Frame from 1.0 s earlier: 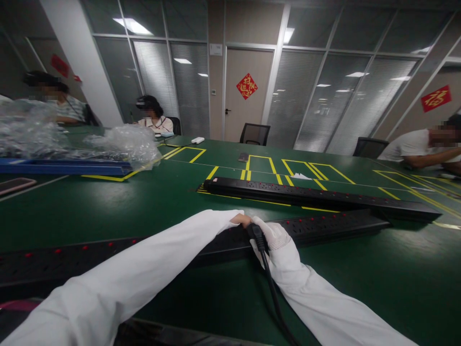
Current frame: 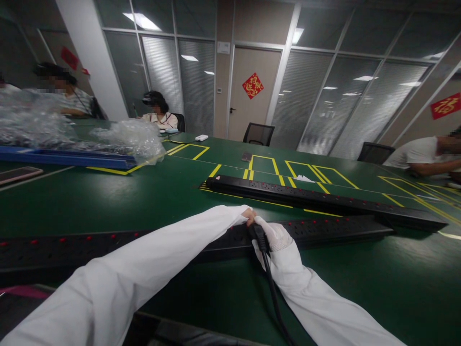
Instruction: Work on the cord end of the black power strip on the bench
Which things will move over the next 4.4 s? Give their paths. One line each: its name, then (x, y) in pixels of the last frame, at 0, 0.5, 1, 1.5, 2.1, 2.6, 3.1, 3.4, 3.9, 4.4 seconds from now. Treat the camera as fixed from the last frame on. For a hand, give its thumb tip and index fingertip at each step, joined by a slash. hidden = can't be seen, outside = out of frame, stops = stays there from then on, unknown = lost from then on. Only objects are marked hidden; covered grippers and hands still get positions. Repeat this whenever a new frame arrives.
left hand: (265, 216)/(266, 218) (262, 220)/(262, 221) (259, 220)/(263, 223) (253, 224)/(259, 228) (255, 222)/(260, 225) (251, 223)/(257, 227) (253, 227)/(256, 232) (252, 232)/(254, 232) (255, 231)/(256, 230) (253, 229)/(258, 228)

